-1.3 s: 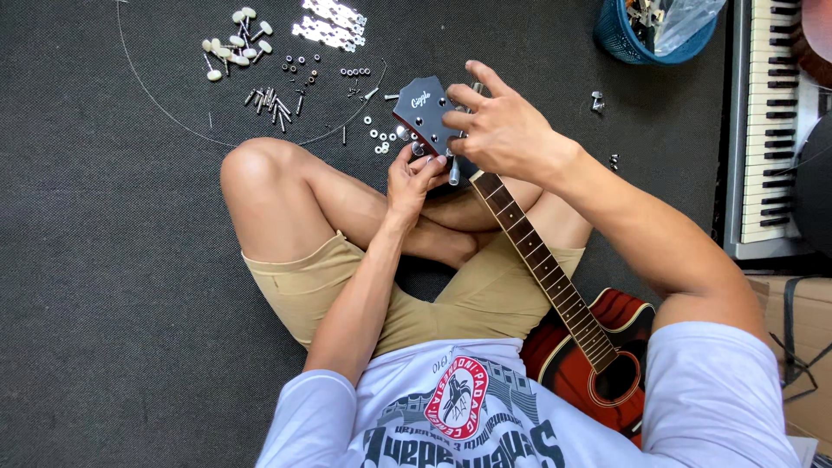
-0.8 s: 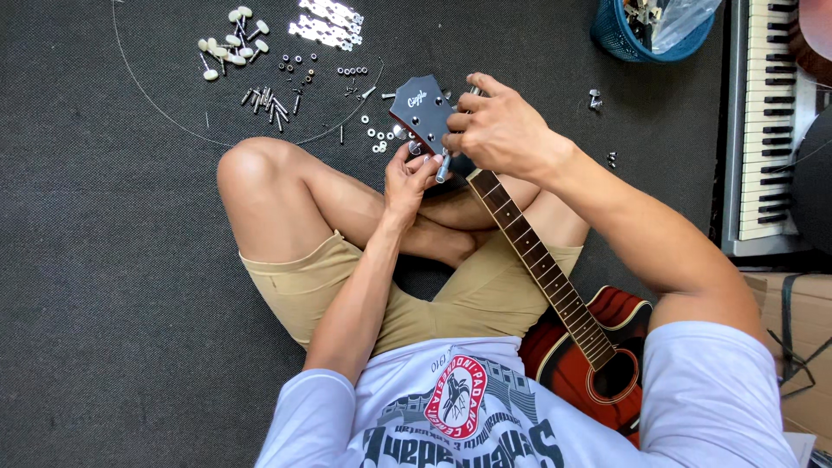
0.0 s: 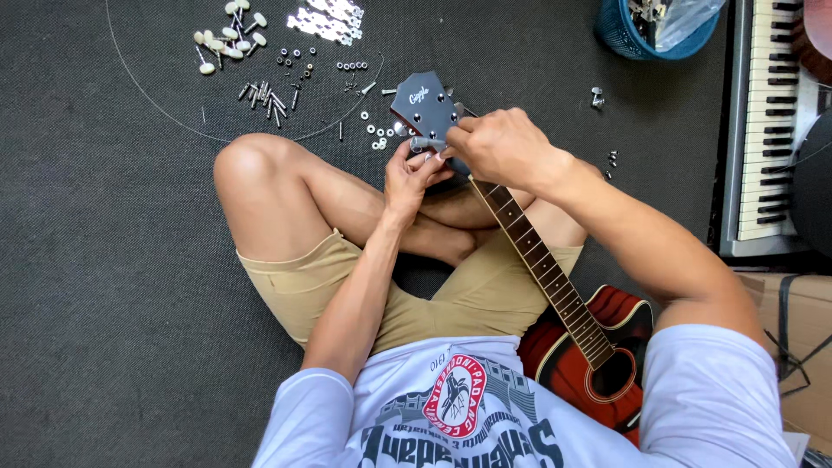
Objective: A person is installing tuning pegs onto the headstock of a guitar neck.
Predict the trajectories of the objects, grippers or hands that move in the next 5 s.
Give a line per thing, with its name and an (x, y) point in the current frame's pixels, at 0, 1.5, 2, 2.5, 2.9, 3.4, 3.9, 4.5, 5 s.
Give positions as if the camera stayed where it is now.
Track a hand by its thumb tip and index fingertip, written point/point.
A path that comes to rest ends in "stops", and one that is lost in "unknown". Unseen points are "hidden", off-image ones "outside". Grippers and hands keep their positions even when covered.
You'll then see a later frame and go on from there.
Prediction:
red sunburst acoustic guitar: (545, 268) (541, 266) (540, 262) (542, 260) (538, 248) (539, 238) (537, 241) stops
Y-shaped metal socket wrench: (456, 147) (450, 142) (482, 109) (568, 113) (569, 107) (560, 107) (560, 107) (558, 108) (532, 111)
left hand: (443, 154)/(430, 137) (439, 154)/(428, 139) (436, 153)/(426, 147) (444, 150)/(428, 139) (444, 147)/(426, 138) (442, 142)/(428, 136) (435, 161)/(425, 146) (431, 157)/(429, 150) (427, 130)/(427, 138)
right hand: (447, 148)/(461, 143) (448, 144)/(460, 142) (473, 118)/(481, 117) (566, 104)/(552, 113) (572, 100)/(558, 109) (564, 101)/(550, 109) (563, 102)/(550, 109) (561, 101)/(548, 109) (526, 104)/(525, 112)

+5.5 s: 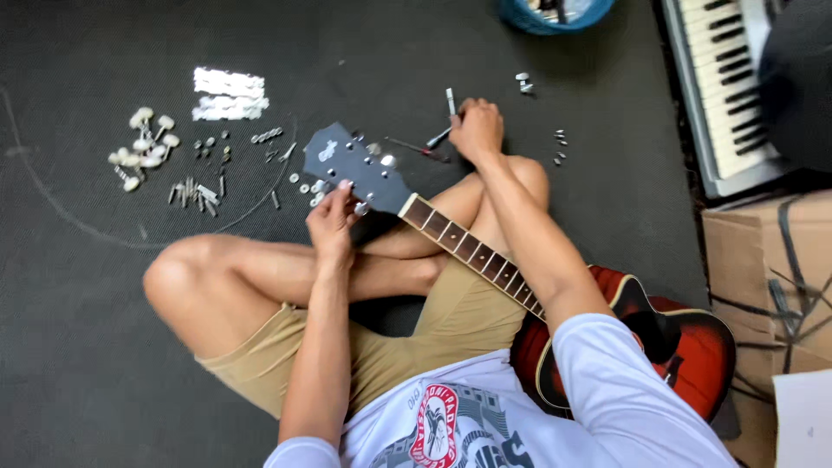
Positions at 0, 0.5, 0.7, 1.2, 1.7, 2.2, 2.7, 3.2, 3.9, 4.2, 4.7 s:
red sunburst acoustic guitar: (498, 270) (505, 276) (507, 277) (502, 270) (492, 266) (470, 259) (470, 264) (483, 268) (490, 268) stops
small metal tuner bushing: hidden (558, 162) (558, 162) (559, 156) (428, 155) (354, 182) stops
right hand: (453, 118)/(462, 114) (579, 131)/(578, 127) (558, 162)/(559, 155) (558, 151)/(562, 148) (426, 149)/(426, 138) (352, 179)/(349, 179) (350, 187)/(345, 192) (350, 190)/(347, 189) (349, 193)/(355, 185) (379, 148)/(374, 144) (455, 134)/(457, 130)

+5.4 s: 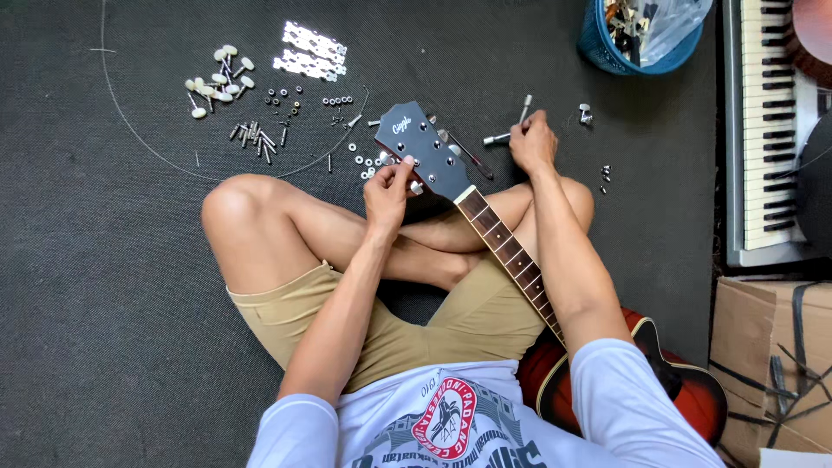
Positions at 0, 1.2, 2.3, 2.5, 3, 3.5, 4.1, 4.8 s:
Y-shaped metal socket wrench: (519, 131) (443, 140) (412, 148) (408, 149) (410, 146) (415, 146) (414, 155) (414, 147)
right hand: (517, 125)/(526, 126) (438, 143)/(437, 135) (413, 154)/(416, 135) (421, 149)/(422, 151) (430, 159)/(419, 160) (445, 154)/(417, 158) (412, 150)/(408, 149) (429, 128)/(428, 125)

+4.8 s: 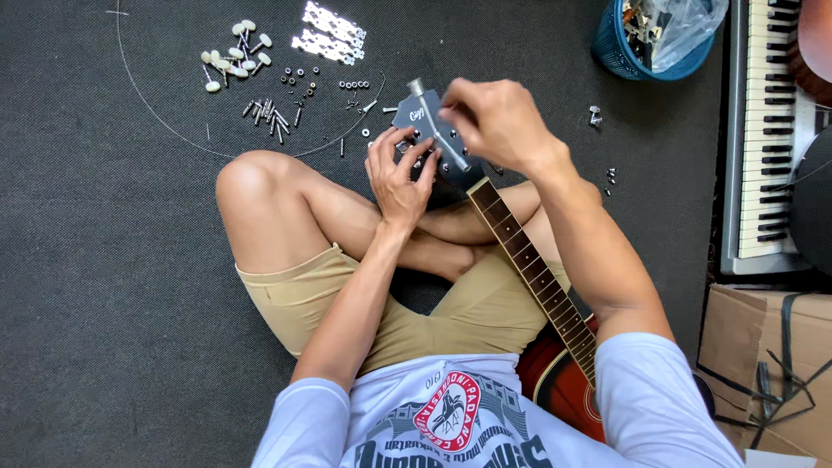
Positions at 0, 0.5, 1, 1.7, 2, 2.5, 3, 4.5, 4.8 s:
left hand: (437, 152)/(430, 146) (432, 156)/(428, 146) (436, 160)/(425, 145) (432, 163)/(422, 142) (440, 155)/(428, 143) (436, 141)/(435, 137) (438, 141)/(435, 134) (421, 143)/(421, 142) (421, 146)/(421, 142)
right hand: (451, 112)/(452, 108) (427, 151)/(435, 145) (428, 147)/(438, 141) (428, 148)/(437, 143) (430, 148)/(440, 140) (434, 146)/(441, 145) (435, 142)/(443, 148) (447, 145)/(435, 117) (437, 129)/(426, 136)

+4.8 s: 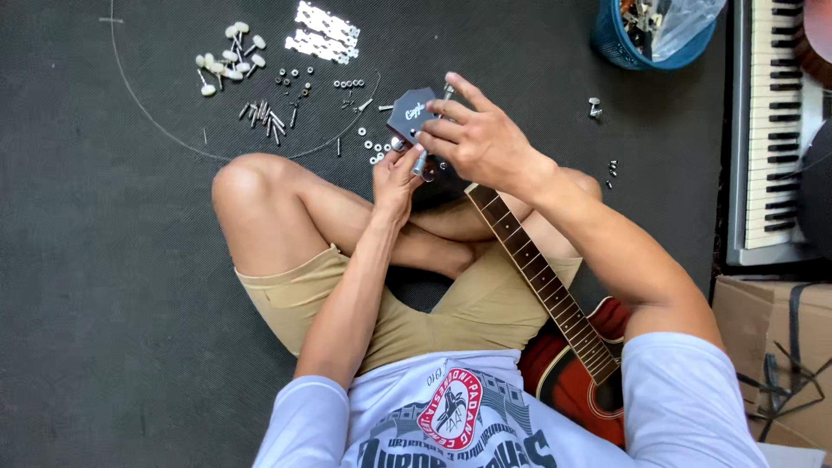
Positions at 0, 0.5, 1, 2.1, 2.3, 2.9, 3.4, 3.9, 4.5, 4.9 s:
right hand: (432, 130)/(422, 137) (426, 129)/(418, 128) (424, 128)/(424, 132) (451, 131)/(429, 149) (454, 136)/(430, 146) (442, 137)/(425, 153) (441, 133)/(432, 148) (437, 144)/(441, 142) (429, 139)/(435, 137) (426, 148)/(439, 132)

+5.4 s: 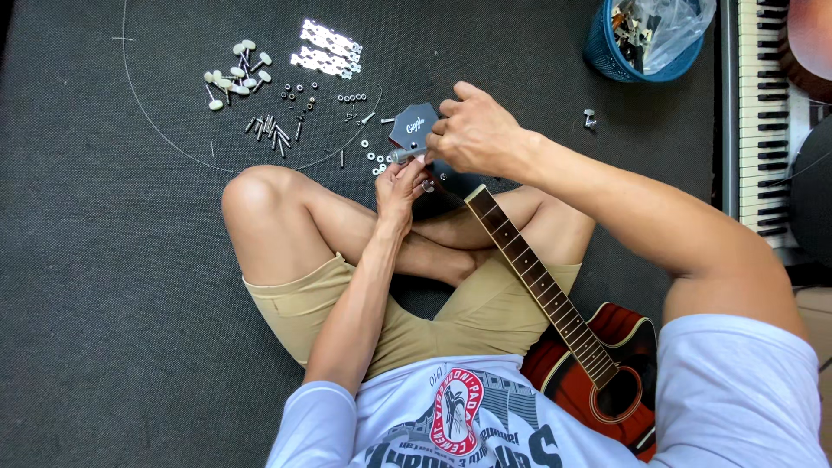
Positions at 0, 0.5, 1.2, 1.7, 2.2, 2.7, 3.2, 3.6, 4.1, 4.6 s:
right hand: (424, 155)/(449, 144) (427, 142)/(448, 149) (462, 144)/(431, 151) (451, 159)/(445, 158) (439, 154)/(445, 154) (433, 148)/(444, 153) (433, 142)/(447, 148) (425, 143)/(444, 144) (439, 136)/(444, 144) (446, 134)/(446, 143)

